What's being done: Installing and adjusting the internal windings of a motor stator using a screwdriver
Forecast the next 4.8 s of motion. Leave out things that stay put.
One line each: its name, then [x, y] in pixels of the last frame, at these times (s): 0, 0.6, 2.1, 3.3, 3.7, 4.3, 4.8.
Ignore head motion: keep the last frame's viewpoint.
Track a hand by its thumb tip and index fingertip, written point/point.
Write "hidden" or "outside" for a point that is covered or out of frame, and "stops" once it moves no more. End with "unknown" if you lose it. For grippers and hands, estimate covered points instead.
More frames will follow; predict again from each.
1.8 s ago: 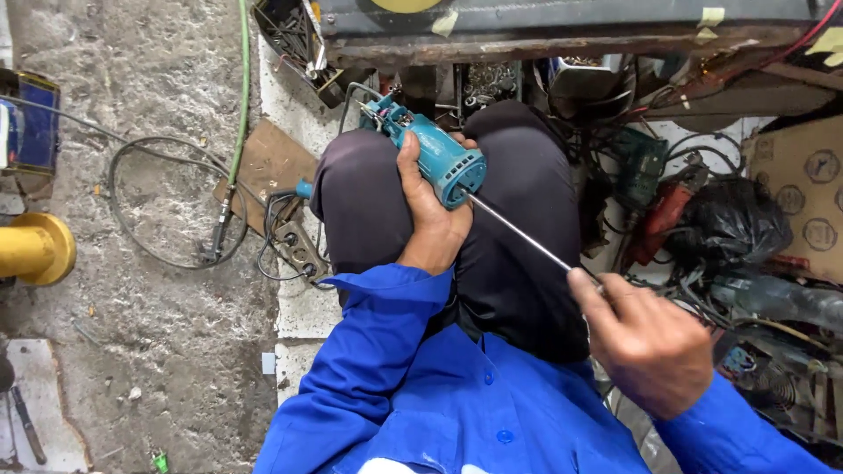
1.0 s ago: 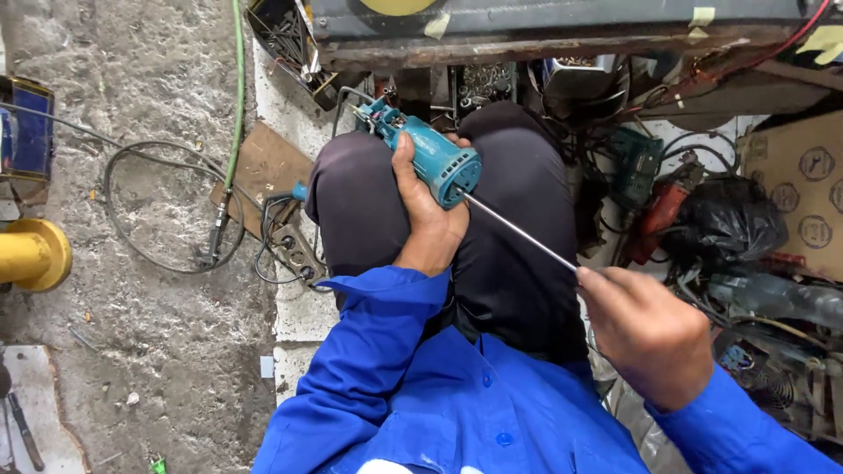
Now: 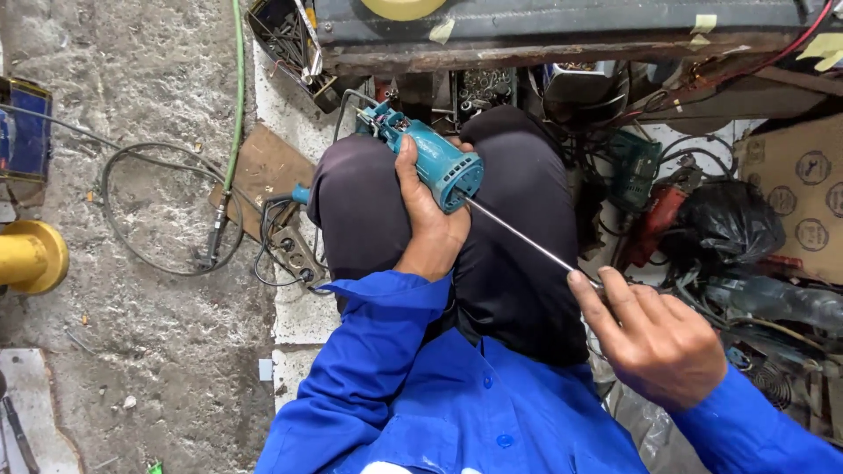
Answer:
long screwdriver: [555, 258] [537, 265] [550, 260] [548, 257] [552, 262] [545, 256] [555, 263]
right hand: [609, 300]/[574, 274] [567, 284]/[541, 275] [584, 312]/[549, 268] [577, 295]/[548, 260] [565, 296]/[565, 267] [569, 291]/[547, 258] [574, 299]/[575, 272]

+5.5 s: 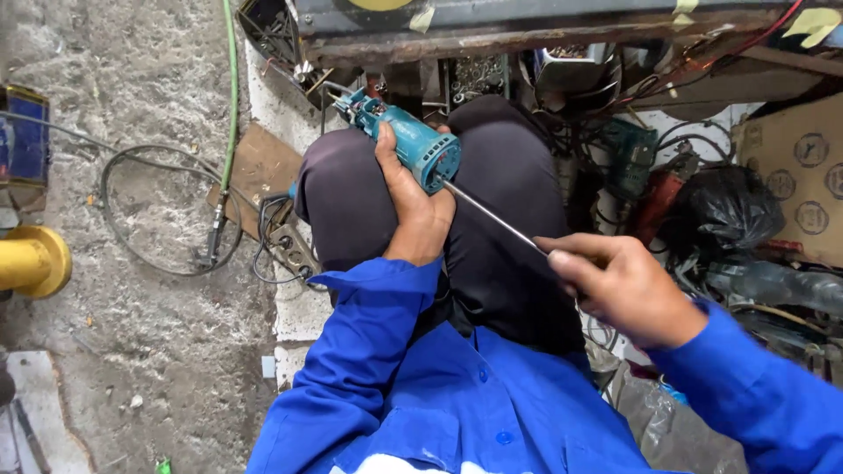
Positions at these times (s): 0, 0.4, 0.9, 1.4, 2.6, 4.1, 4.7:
teal motor stator housing: [415, 142] [419, 144] [415, 141] [412, 147] [428, 144] [420, 146] [400, 161]
long screwdriver: [532, 245] [541, 255] [530, 247] [533, 255] [539, 253] [532, 251] [564, 233]
left hand: [378, 130]/[408, 121] [387, 133]/[416, 124] [388, 127]/[412, 123] [389, 128]/[414, 123] [395, 132]/[433, 127] [390, 136]/[426, 129] [354, 150]/[418, 140]
right hand: [551, 260]/[531, 245] [563, 293]/[562, 269] [555, 281]/[535, 255] [557, 258]/[541, 250] [564, 287]/[544, 259] [542, 283]/[532, 248] [568, 278]/[575, 252]

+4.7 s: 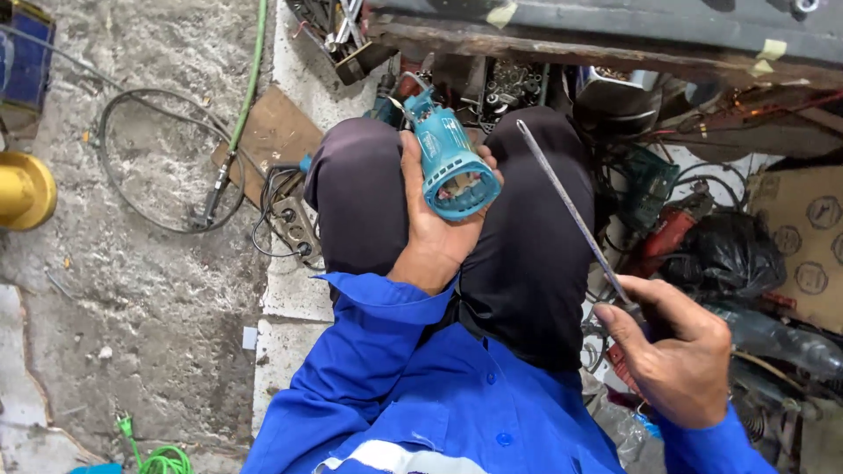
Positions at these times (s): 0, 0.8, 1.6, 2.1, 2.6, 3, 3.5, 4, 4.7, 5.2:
teal motor stator housing: [448, 158] [451, 158] [462, 159] [462, 159] [465, 160] [468, 159] [464, 163] [461, 168] stops
long screwdriver: [603, 262] [575, 249] [521, 120] [489, 127] [486, 126] [493, 125] [488, 126] [480, 129] [472, 127] [477, 122]
left hand: [403, 139]/[470, 139] [405, 133]/[469, 136] [425, 132]/[462, 131] [430, 132]/[470, 133] [431, 131]/[471, 136] [437, 130]/[470, 136] [423, 132]/[472, 136] [419, 130]/[471, 146] [418, 130]/[466, 151] [412, 125]/[468, 146]
right hand: [599, 308]/[611, 283] [573, 292]/[583, 266] [502, 171]/[529, 172] [491, 169]/[508, 172] [486, 174]/[512, 159] [483, 171]/[507, 160] [480, 166]/[497, 152] [477, 166]/[490, 150] [473, 164]/[486, 148] [471, 155]/[487, 129]

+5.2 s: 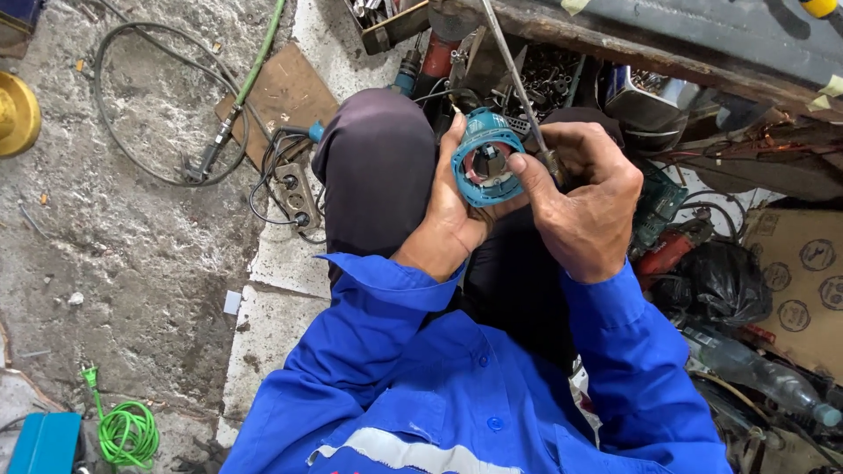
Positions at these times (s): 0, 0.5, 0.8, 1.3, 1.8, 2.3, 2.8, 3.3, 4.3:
teal motor stator housing: [490, 159] [489, 151] [491, 143] [496, 143] [486, 148] [492, 161] [484, 169] [484, 167] [485, 186]
long screwdriver: [531, 115] [531, 92] [529, 84] [533, 87] [571, 147] [573, 317] [566, 320] [566, 313] [553, 337]
left hand: [453, 108]/[505, 139] [455, 110]/[526, 150] [450, 115]/[533, 168] [450, 112]/[533, 161] [463, 129]/[491, 126] [473, 125]/[493, 129] [474, 135]/[487, 135] [473, 133]/[486, 135] [467, 151]/[504, 169]
right hand: [518, 149]/[539, 124] [511, 134]/[538, 120] [506, 126]/[536, 113] [515, 127]/[541, 117] [564, 221]/[581, 193] [584, 360]/[598, 342] [569, 354]/[584, 335] [590, 353]/[575, 337] [565, 370]/[558, 338]

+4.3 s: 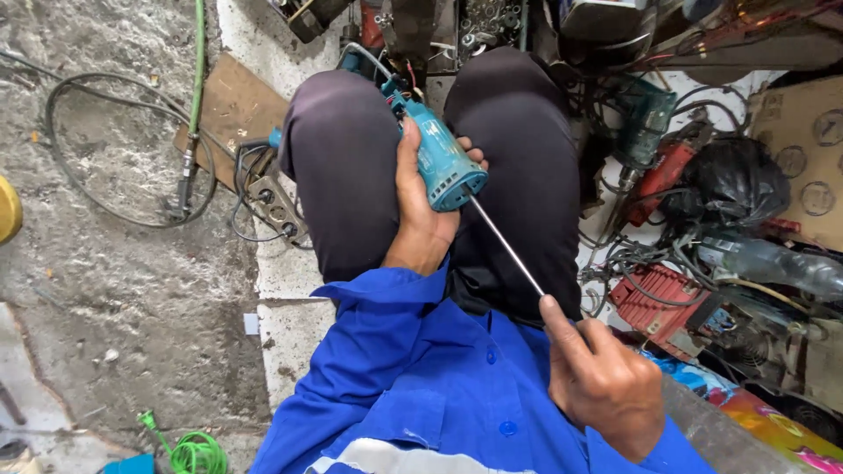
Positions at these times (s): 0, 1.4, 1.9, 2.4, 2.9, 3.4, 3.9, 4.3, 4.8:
teal motor stator housing: [440, 157] [442, 145] [432, 141] [440, 153] [444, 153] [441, 137] [440, 147] [443, 147] [437, 142]
long screwdriver: [543, 296] [540, 284] [534, 285] [548, 295] [542, 292] [536, 279] [543, 289] [543, 286] [534, 283]
left hand: [409, 125]/[456, 132] [412, 120]/[453, 124] [407, 115]/[443, 120] [407, 122]/[456, 129] [410, 123]/[457, 128] [411, 111]/[450, 117] [411, 118]/[456, 123] [411, 123]/[456, 127] [410, 114]/[455, 119]
right hand: [563, 326]/[547, 297] [543, 314]/[540, 283] [549, 291]/[527, 275] [555, 330]/[564, 308] [566, 326]/[543, 296] [538, 304]/[533, 280] [549, 314]/[550, 296] [550, 319]/[543, 286] [549, 297]/[536, 278]

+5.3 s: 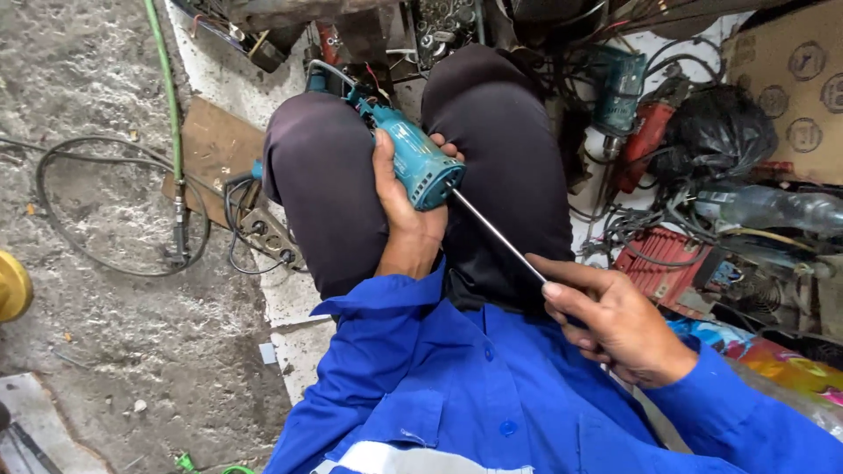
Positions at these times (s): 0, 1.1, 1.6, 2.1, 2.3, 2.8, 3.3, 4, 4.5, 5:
long screwdriver: [540, 276] [542, 256] [560, 279] [549, 262] [550, 251] [556, 280] [519, 284] [531, 270] [537, 297] [529, 269]
right hand: [548, 290]/[524, 259] [553, 279]/[533, 254] [598, 312]/[573, 272] [572, 276]/[548, 259] [569, 276]/[556, 255] [583, 301]/[552, 275] [534, 303]/[519, 276] [547, 282]/[541, 260] [562, 312]/[528, 288] [545, 281]/[517, 262]

